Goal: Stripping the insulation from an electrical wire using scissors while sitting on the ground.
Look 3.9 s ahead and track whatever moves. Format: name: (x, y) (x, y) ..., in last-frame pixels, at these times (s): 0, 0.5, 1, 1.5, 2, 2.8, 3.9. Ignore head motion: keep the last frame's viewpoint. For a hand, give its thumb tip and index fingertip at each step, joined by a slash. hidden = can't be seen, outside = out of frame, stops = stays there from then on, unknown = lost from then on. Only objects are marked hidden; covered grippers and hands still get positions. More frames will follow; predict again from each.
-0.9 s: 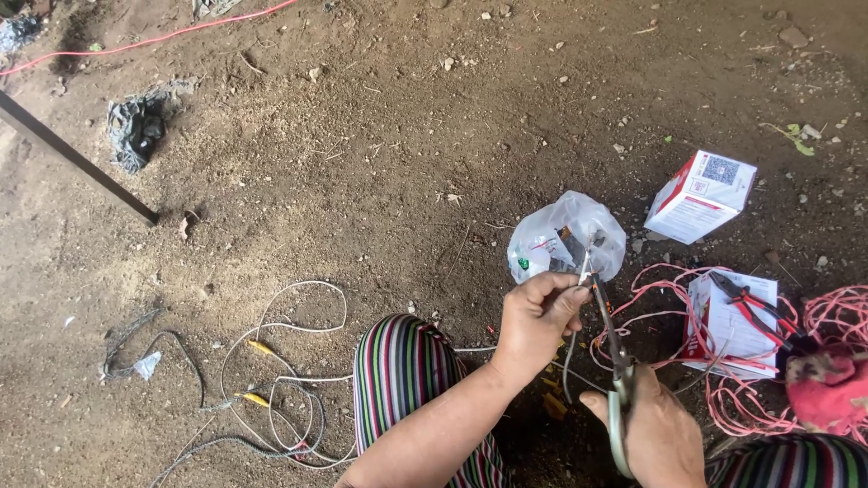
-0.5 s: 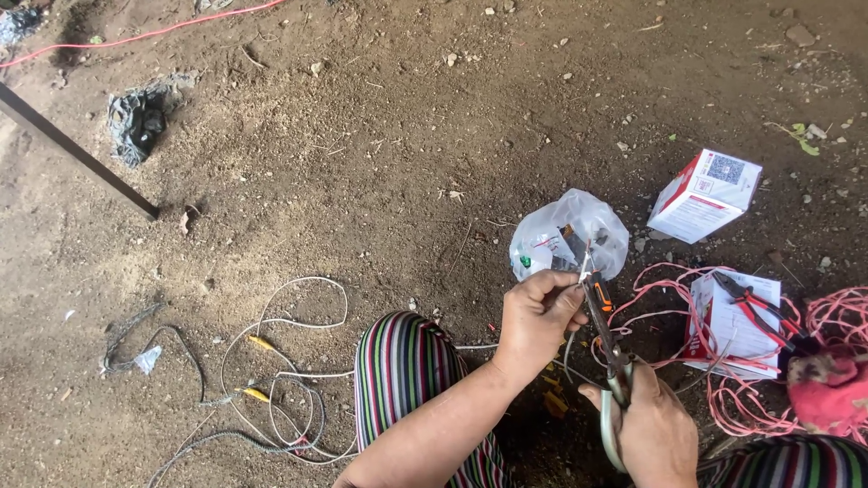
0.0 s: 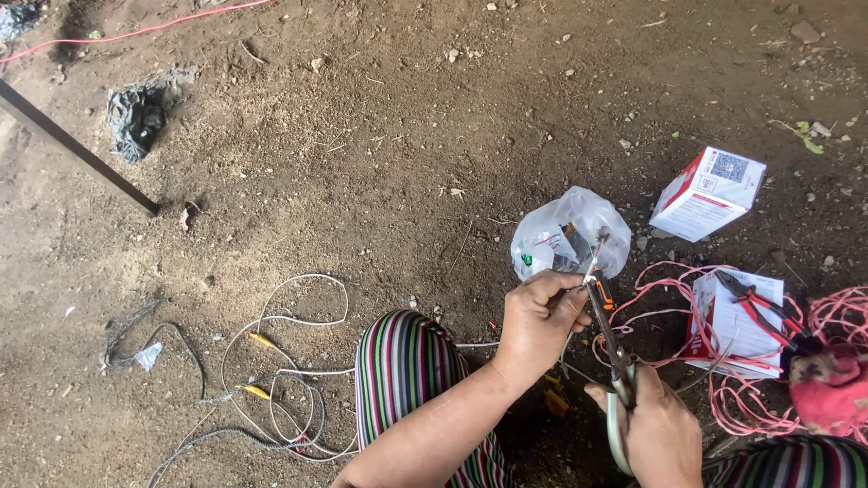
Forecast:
scissors with pale green handles: (620, 373) (619, 372) (621, 374) (617, 372) (619, 373) (614, 377) (713, 325)
white electrical wire: (587, 278) (587, 279) (586, 278) (590, 282) (589, 282) (585, 284) (621, 304)
left hand: (580, 296)/(587, 285) (582, 299)/(586, 289) (581, 296)/(584, 289) (586, 299)/(588, 293) (584, 299)/(588, 297) (574, 296)/(587, 290) (606, 321)/(613, 312)
right hand: (594, 395)/(632, 393) (590, 394)/(632, 387) (596, 395)/(632, 394) (587, 397)/(627, 388) (594, 394)/(634, 389) (596, 397)/(615, 404) (650, 335)/(676, 315)

